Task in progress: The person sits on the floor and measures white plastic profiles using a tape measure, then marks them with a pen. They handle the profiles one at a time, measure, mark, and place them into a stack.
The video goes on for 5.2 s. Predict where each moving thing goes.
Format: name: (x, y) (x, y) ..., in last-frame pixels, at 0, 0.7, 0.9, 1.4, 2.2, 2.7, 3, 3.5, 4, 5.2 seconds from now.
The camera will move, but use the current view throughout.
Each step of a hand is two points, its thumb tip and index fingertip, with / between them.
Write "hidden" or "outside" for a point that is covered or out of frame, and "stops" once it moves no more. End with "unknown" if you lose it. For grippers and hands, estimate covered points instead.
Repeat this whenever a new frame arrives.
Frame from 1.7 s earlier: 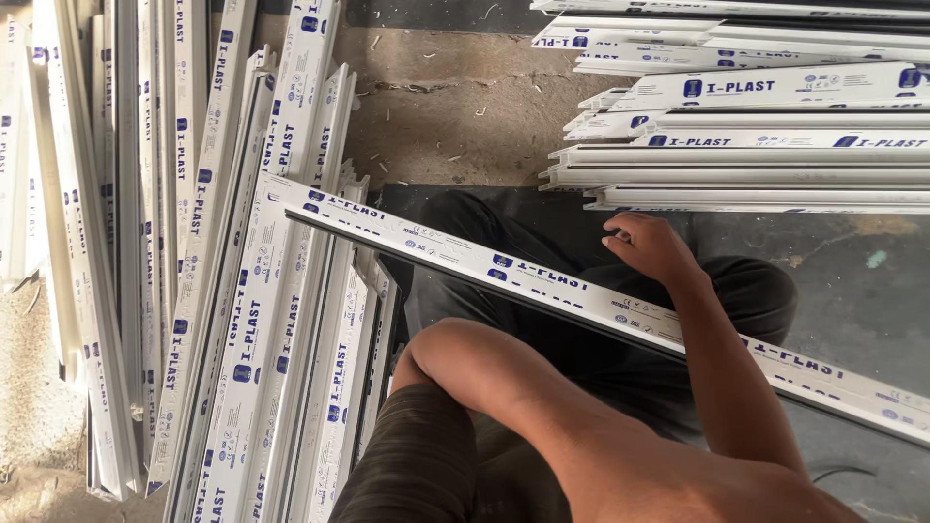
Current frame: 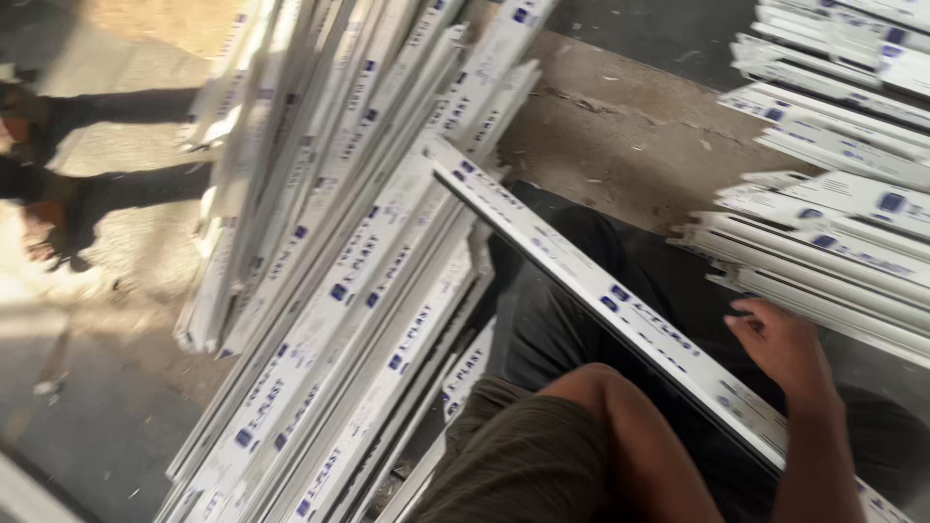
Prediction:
white plastic profile with black seal: (738, 407) (714, 409) (720, 425) (723, 435) (728, 431) (728, 431) (728, 431) (728, 431) (719, 438) (684, 440)
wide white I-PLAST profile: (359, 266) (359, 266) (359, 266) (359, 266) (325, 300) (285, 268) (379, 165) stops
left hand: outside (638, 372)/(644, 331) (638, 385)/(641, 343) (644, 397)/(646, 353) (378, 272)/(347, 243) (358, 247)/(334, 234) (360, 250)/(336, 244) (382, 245)/(392, 230) (633, 358)/(619, 334) (571, 376)/(577, 334)
right hand: (726, 321)/(734, 302) (709, 333)/(715, 318) (723, 345)/(730, 326) (730, 381)/(737, 364) (747, 386)/(753, 365) (748, 388)/(754, 363) (754, 389)/(760, 365) (735, 385)/(737, 359) (743, 384)/(754, 364) (762, 493)/(764, 483)

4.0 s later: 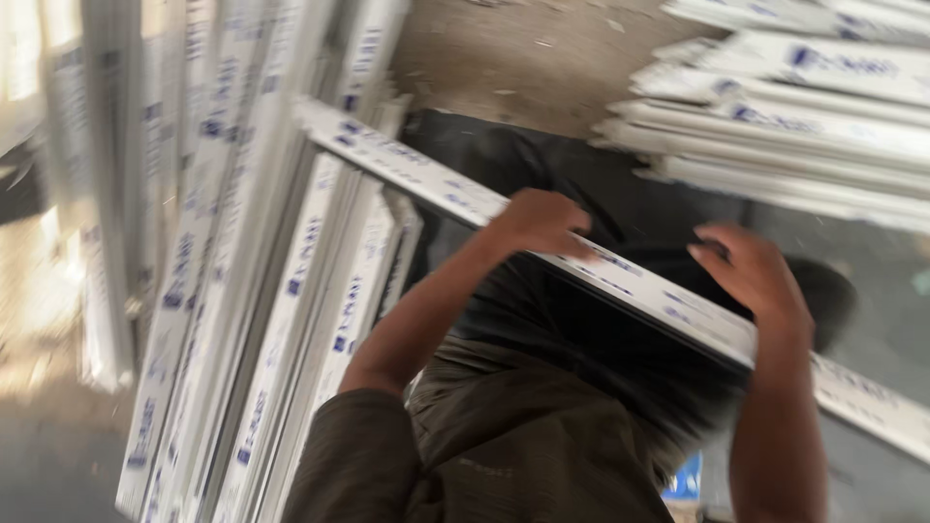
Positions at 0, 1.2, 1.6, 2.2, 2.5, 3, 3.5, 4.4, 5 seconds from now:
white plastic profile with black seal: (683, 309) (649, 321) (648, 322) (668, 309) stops
white and blue tape measure: hidden hidden hidden (676, 450) (577, 393) (544, 365) (549, 339) (523, 328) (540, 366)
left hand: (592, 256)/(573, 235) (536, 291)/(533, 246) (543, 275)/(545, 239) (646, 404)/(682, 392) (572, 390)/(602, 371) (544, 376)/(568, 348) (547, 334)/(575, 319) (522, 301)/(548, 296) (543, 355)/(560, 357)
right hand: (695, 252)/(701, 230) (729, 349)/(730, 340) (581, 486)/(601, 458) (682, 480)/(691, 456) (589, 387)/(598, 377) (649, 426)/(641, 415) (587, 433)/(620, 413) (693, 319)/(708, 309) (710, 371)/(714, 367)

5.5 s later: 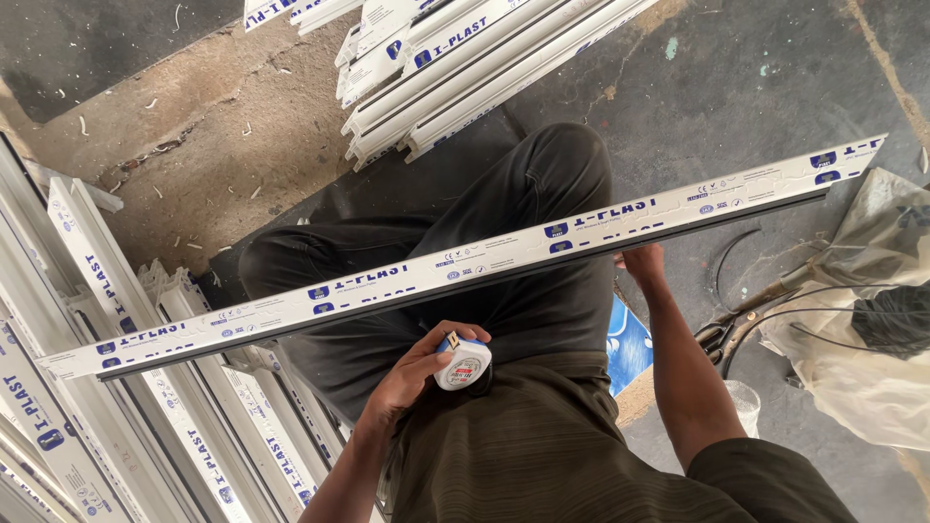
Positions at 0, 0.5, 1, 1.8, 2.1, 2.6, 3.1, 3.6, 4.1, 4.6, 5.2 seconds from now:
white and blue tape measure: (462, 363) (461, 359) (478, 360) (504, 363) (490, 365) (496, 330) (474, 274) (472, 266) (587, 198) (529, 214) (530, 215)
black pen with blue cap: hidden hidden (554, 344) (644, 296) (614, 291) (550, 279) (462, 263) (466, 254) (521, 212) (567, 177) (572, 179)
left hand: (452, 355)/(474, 340) (456, 342)/(478, 337) (555, 359)/(547, 344) (530, 345)/(522, 341) (484, 352)/(501, 339) (476, 310)/(482, 297) (449, 260)/(448, 251) (450, 276)/(442, 259) (71, 316)/(68, 310) (74, 310)/(72, 310) (78, 313)/(78, 311)
right hand: (617, 230)/(613, 232) (621, 233)/(617, 239) (574, 350)/(561, 348) (654, 301)/(646, 303) (616, 236)/(627, 253) (662, 312)/(643, 297) (467, 309)/(441, 254) (479, 303)/(433, 249) (633, 193)/(599, 151) (565, 221)/(550, 174) (570, 224)/(552, 177)

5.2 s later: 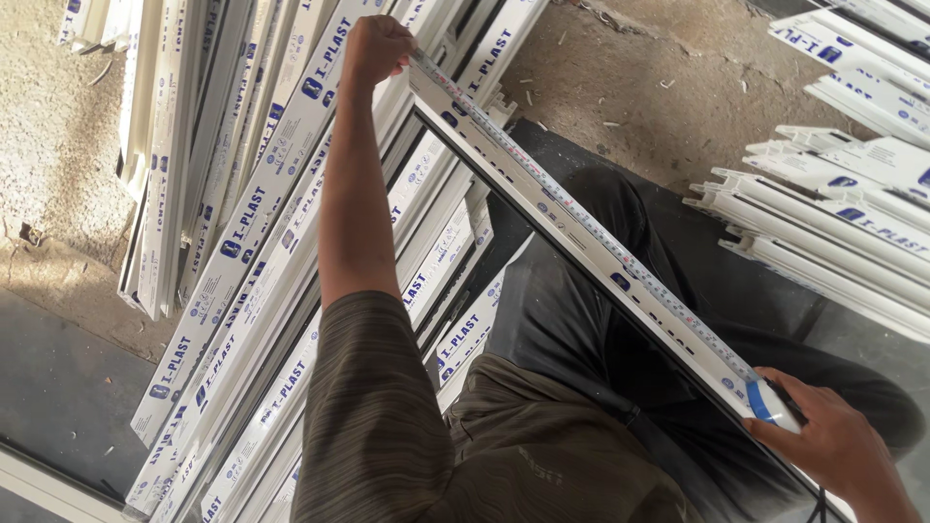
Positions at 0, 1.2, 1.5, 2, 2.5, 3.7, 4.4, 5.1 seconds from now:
white plastic profile with black seal: (722, 372) (718, 367) (707, 360) (688, 346) (672, 331) (654, 319) (649, 314) (646, 310)
white and blue tape measure: (775, 404) (789, 447) outside outside outside outside outside outside
left hand: (420, 32)/(419, 29) (678, 318)/(656, 300) (654, 309)/(642, 287) (630, 279)/(604, 260) (621, 268)/(591, 249) (614, 259)/(586, 242) stops
right hand: (745, 421)/(767, 374) (753, 459)/(790, 412) outside outside outside outside outside outside

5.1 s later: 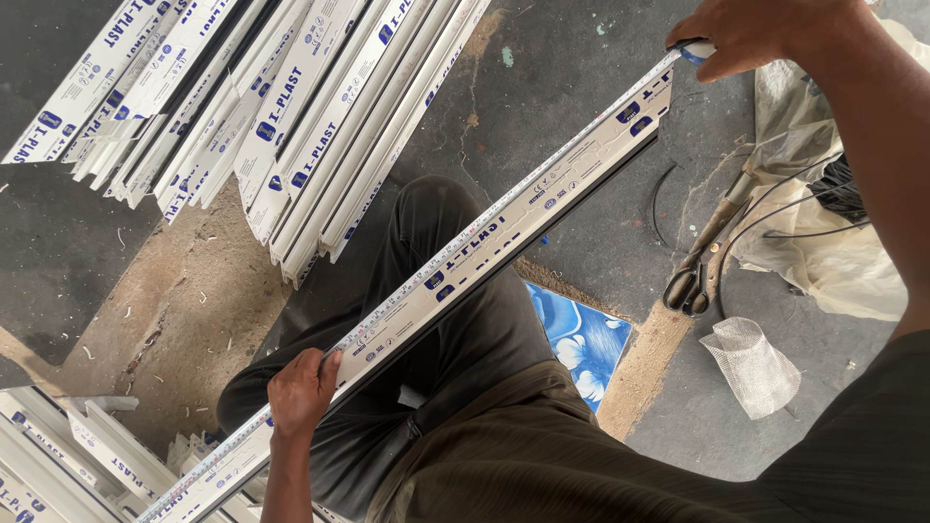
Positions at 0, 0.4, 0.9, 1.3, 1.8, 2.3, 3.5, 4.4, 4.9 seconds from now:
white and blue tape measure: (697, 51) (698, 51) (699, 51) (701, 51) (705, 49) (718, 46) (460, 266) (449, 296) (428, 284)
black pen with blue cap: hidden hidden hidden hidden hidden hidden hidden (507, 355) (430, 331)
left hand: (338, 351)/(320, 375) (338, 350)/(321, 376) (339, 351)/(322, 377) (338, 350)/(323, 374) (342, 348)/(325, 372) (351, 345)/(353, 344) (397, 305)/(399, 305) stops
right hand: (711, 72)/(681, 34) (709, 71)/(683, 33) (709, 75)/(683, 38) (714, 72)/(687, 35) (719, 73)/(688, 35) (723, 75)/(687, 31) (463, 297)/(435, 270) (512, 357)/(483, 332) (409, 347)/(404, 340)

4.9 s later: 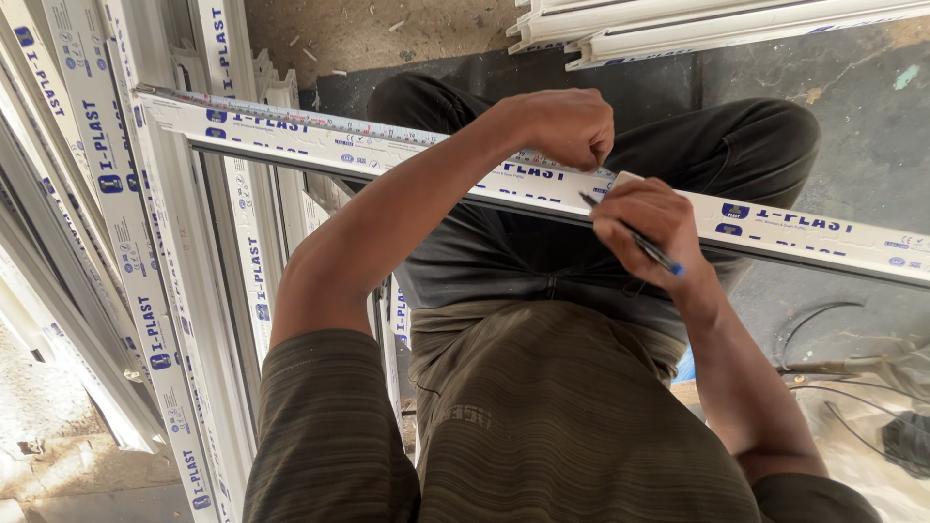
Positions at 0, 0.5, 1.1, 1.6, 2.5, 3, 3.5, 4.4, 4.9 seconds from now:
white and blue tape measure: (628, 186) hidden hidden hidden hidden hidden (628, 194) (647, 323) (688, 366)
black pen with blue cap: (634, 235) (624, 225) (624, 223) (623, 223) (621, 220) (639, 234) (641, 196) (666, 334) (702, 369)
left hand: (580, 162)/(580, 170) (583, 161)/(587, 172) (589, 159)/(596, 172) (588, 159)/(596, 171) (591, 162)/(601, 173) (592, 162)/(597, 172) (595, 166)/(589, 167) (599, 276)/(587, 278) (648, 297)/(666, 281)
right hand: (596, 226)/(598, 216) (604, 209)/(604, 201) (608, 206)/(612, 204) (604, 207)/(609, 203) (604, 206)/(608, 204) (617, 213)/(621, 205) (601, 211)/(629, 186) (618, 329)/(659, 319) (668, 353)/(701, 351)

